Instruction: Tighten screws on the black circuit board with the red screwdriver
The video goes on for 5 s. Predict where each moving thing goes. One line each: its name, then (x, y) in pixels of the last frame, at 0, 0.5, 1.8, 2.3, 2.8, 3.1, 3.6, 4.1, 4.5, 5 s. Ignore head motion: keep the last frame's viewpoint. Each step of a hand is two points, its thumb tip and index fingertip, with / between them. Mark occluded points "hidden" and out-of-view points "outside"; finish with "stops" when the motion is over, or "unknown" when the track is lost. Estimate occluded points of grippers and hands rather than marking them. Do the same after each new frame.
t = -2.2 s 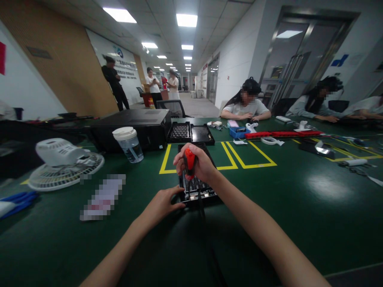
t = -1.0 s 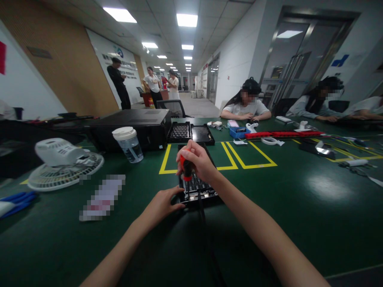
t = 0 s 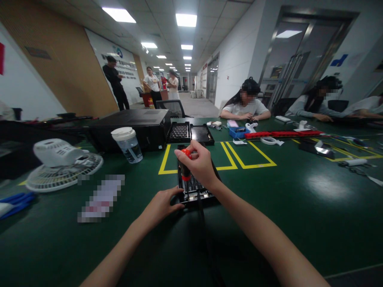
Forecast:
right hand: (178, 154)/(188, 157) (181, 152)/(192, 158) (185, 153)/(180, 155) (189, 147)/(186, 158) (191, 148)/(183, 156) (190, 148)/(183, 156) (187, 150)/(184, 154) (186, 150)/(188, 153) (184, 151)/(188, 153) (183, 150)/(188, 155)

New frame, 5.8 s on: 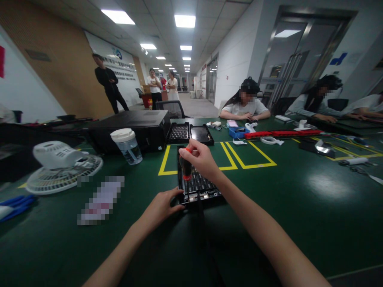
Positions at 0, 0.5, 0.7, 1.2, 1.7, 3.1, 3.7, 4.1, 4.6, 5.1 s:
right hand: (180, 152)/(190, 156) (181, 151)/(193, 156) (181, 151)/(193, 156) (180, 152)/(192, 157) (178, 153)/(183, 153) (188, 149)/(187, 156) (188, 150)/(181, 156) (184, 150)/(180, 153) (183, 152)/(183, 153) (184, 150)/(188, 151)

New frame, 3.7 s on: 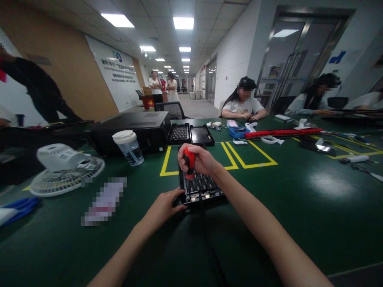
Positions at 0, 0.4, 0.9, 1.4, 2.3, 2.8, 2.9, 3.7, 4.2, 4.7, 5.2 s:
right hand: (189, 150)/(183, 156) (185, 151)/(182, 154) (184, 152)/(184, 153) (186, 150)/(190, 152) (181, 151)/(188, 153) (181, 150)/(191, 153) (181, 149)/(190, 153) (184, 148)/(187, 149) (179, 155)/(179, 157) (184, 152)/(180, 161) (184, 153)/(180, 161)

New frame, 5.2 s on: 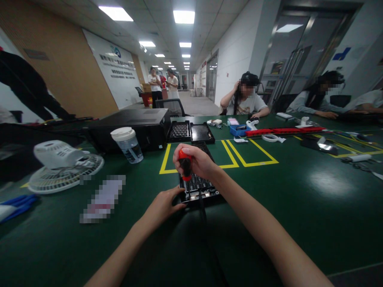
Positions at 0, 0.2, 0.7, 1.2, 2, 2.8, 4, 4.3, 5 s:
right hand: (184, 151)/(180, 159) (183, 149)/(179, 158) (182, 149)/(177, 157) (180, 150)/(177, 158) (179, 151)/(178, 157) (178, 153)/(182, 154) (178, 154)/(186, 153) stops

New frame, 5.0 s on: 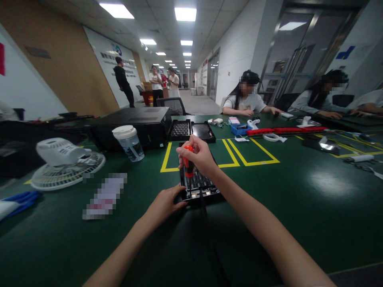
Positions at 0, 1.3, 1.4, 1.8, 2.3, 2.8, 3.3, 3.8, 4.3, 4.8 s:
right hand: (179, 150)/(189, 150) (188, 144)/(180, 153) (187, 144)/(179, 153) (187, 145)/(179, 153) (184, 146)/(179, 154) (184, 146)/(180, 152) (181, 149)/(182, 153) (182, 148)/(185, 152) (183, 149)/(187, 152) (182, 149)/(189, 152)

